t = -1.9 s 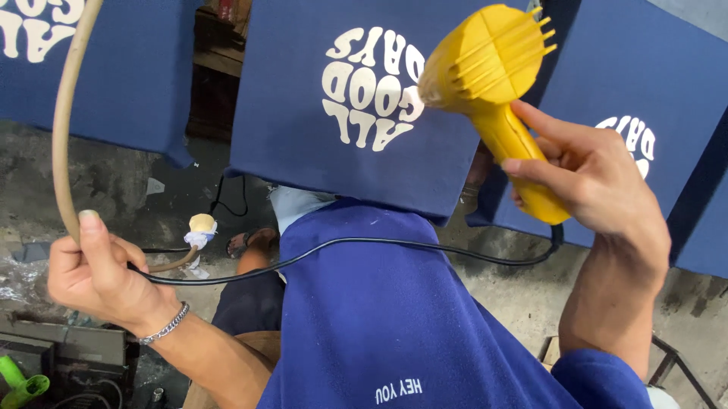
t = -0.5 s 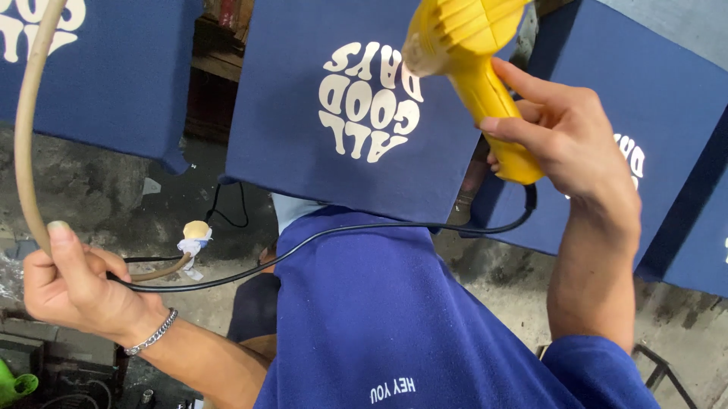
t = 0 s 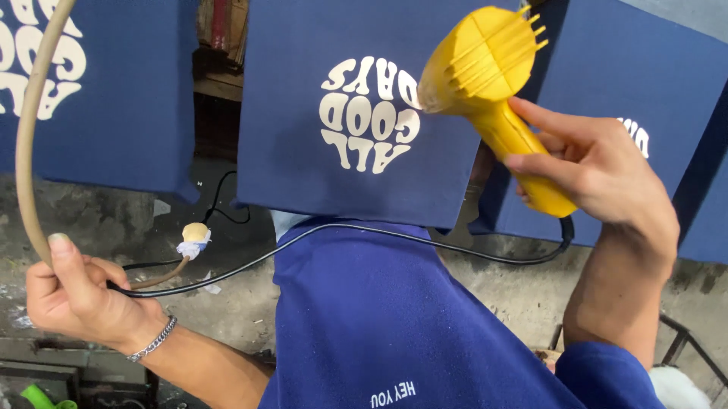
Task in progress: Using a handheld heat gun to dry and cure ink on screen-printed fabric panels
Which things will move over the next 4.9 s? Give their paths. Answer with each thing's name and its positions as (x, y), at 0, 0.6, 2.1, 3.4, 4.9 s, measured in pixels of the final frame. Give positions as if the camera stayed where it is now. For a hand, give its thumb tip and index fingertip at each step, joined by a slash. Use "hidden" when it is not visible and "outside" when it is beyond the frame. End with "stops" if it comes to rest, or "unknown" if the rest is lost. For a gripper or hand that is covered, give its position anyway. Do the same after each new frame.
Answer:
yellow heat gun: (495, 102) (430, 86) (431, 116) (348, 111) (398, 117)
beige extension cord with socket: (25, 165) outside outside outside outside
left hand: (57, 238)/(89, 285) outside/(22, 222) outside outside outside
right hand: (511, 164)/(505, 101) (430, 149)/(446, 87) (421, 180)/(446, 127) (349, 177)/(365, 117) (378, 191)/(405, 123)

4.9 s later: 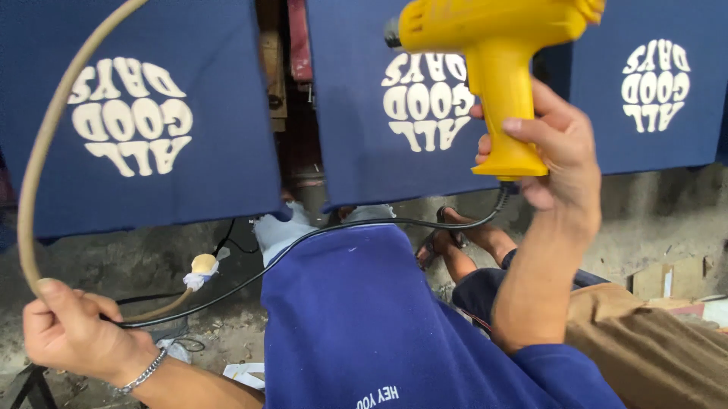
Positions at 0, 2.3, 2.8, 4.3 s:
yellow heat gun: (500, 62) (14, 192) (25, 168) (101, 193)
beige extension cord with socket: (33, 170) outside outside outside
left hand: (45, 279)/(81, 307) outside outside outside
right hand: (501, 128)/(499, 71) (5, 280)/(49, 184) (24, 260)/(64, 164) (102, 273)/(127, 182)

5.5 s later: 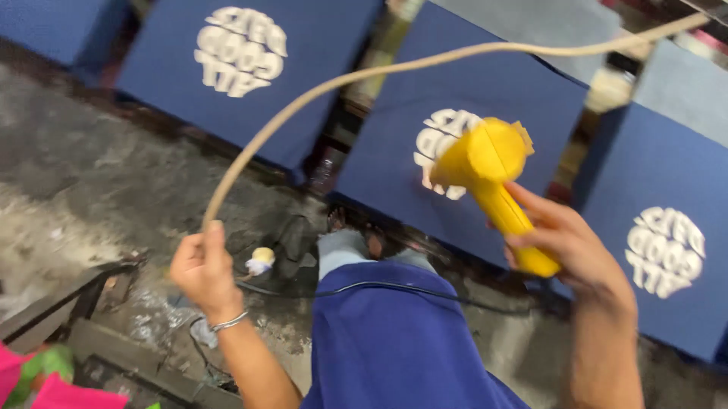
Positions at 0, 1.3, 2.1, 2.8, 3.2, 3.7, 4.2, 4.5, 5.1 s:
yellow heat gun: (491, 184) (535, 219) (483, 162) (480, 143) (481, 132) (503, 135) (506, 154) (513, 176) (540, 178)
beige extension cord with socket: (284, 114) (270, 56) (244, 61) (262, 62) (245, 62) (253, 64) (253, 57) (258, 51) (266, 50)
left hand: (214, 224)/(220, 246) (187, 144)/(183, 177) (173, 147)/(176, 178) (177, 154)/(183, 180) (173, 153)/(179, 187) (177, 147)/(180, 178) (183, 142)/(185, 175) (184, 138)/(184, 171) (191, 129)/(187, 163)
right hand: (509, 244)/(495, 182) (528, 273)/(541, 217) (483, 212)/(489, 159) (484, 195)/(489, 142) (482, 185)/(490, 134) (494, 194)/(505, 140) (502, 211)/(512, 158) (516, 229)/(522, 178) (526, 233)/(550, 182)

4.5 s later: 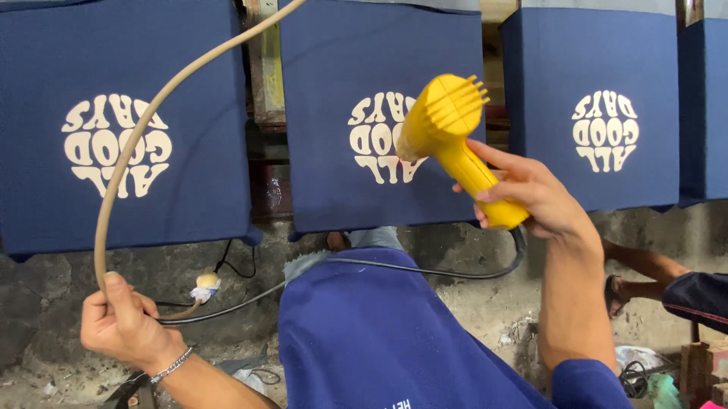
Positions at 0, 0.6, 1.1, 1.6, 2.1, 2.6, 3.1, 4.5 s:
yellow heat gun: (453, 145) (478, 134) (477, 135) (478, 93) (486, 96) (465, 73) (456, 72) (397, 78)
beige extension cord with socket: (133, 139) (141, 132) (148, 127) (143, 129) (143, 137) (151, 145) (144, 159) (125, 178)
left hand: (110, 272)/(132, 300) (113, 258)/(130, 291) (126, 246)/(144, 281) (124, 244)/(144, 276) (135, 251)/(156, 278) (145, 249)/(165, 279) (141, 267)/(161, 295) (125, 287)/(149, 315)
right hand: (479, 198)/(461, 141) (489, 194)/(487, 130) (502, 191)/(484, 133) (497, 152)/(487, 93) (517, 145)/(493, 94) (492, 124)/(472, 71) (485, 130)/(463, 71) (429, 133)/(403, 78)

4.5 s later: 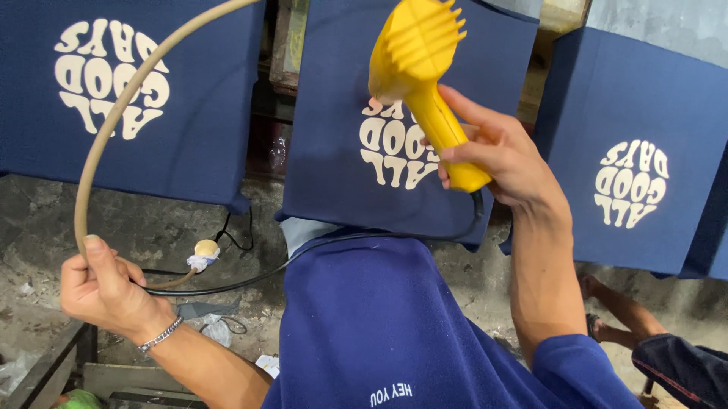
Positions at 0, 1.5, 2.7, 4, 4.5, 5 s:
yellow heat gun: (423, 89) (46, 113) outside outside (28, 105) (32, 146)
beige extension cord with socket: (111, 120) outside outside outside outside outside
left hand: (91, 236)/(112, 268) outside outside outside outside outside
right hand: (441, 159)/(431, 88) (57, 195)/(74, 165) outside outside/(11, 170) (1, 177)/(41, 154) (0, 215)/(41, 176)

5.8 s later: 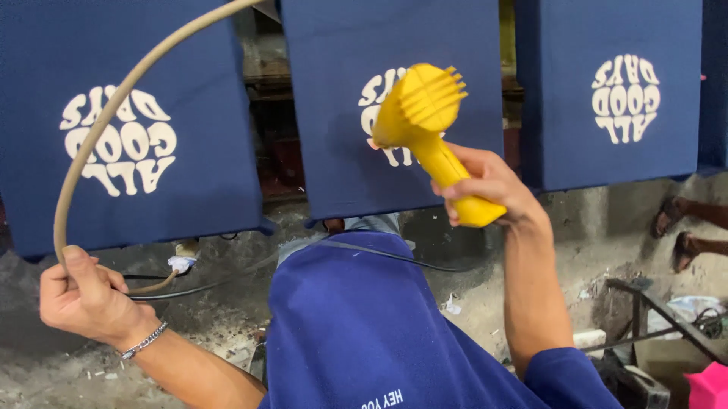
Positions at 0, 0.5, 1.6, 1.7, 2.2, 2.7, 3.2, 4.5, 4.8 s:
yellow heat gun: (430, 136) (414, 100) (453, 117) (446, 126) (467, 105) (478, 110) (493, 86) (468, 110) (433, 92)
beige extension cord with socket: (93, 134) (43, 163) (69, 142) (73, 147) (86, 141) (93, 139) (127, 144) (99, 191) (70, 171)
left hand: (69, 244)/(97, 270) (42, 289)/(78, 302) (54, 267)/(83, 286) (59, 264)/(88, 284) (67, 257)/(92, 276) (85, 259)/(114, 276) (119, 258)/(144, 282) (129, 299)/(154, 304) (87, 339)/(123, 339)
right hand: (442, 196)/(420, 157) (419, 157)/(412, 135) (453, 178)/(441, 149) (458, 182)/(440, 158) (466, 165)/(453, 129) (494, 167)/(470, 140) (499, 143)/(478, 118) (492, 163)/(460, 135) (461, 146)/(428, 119)

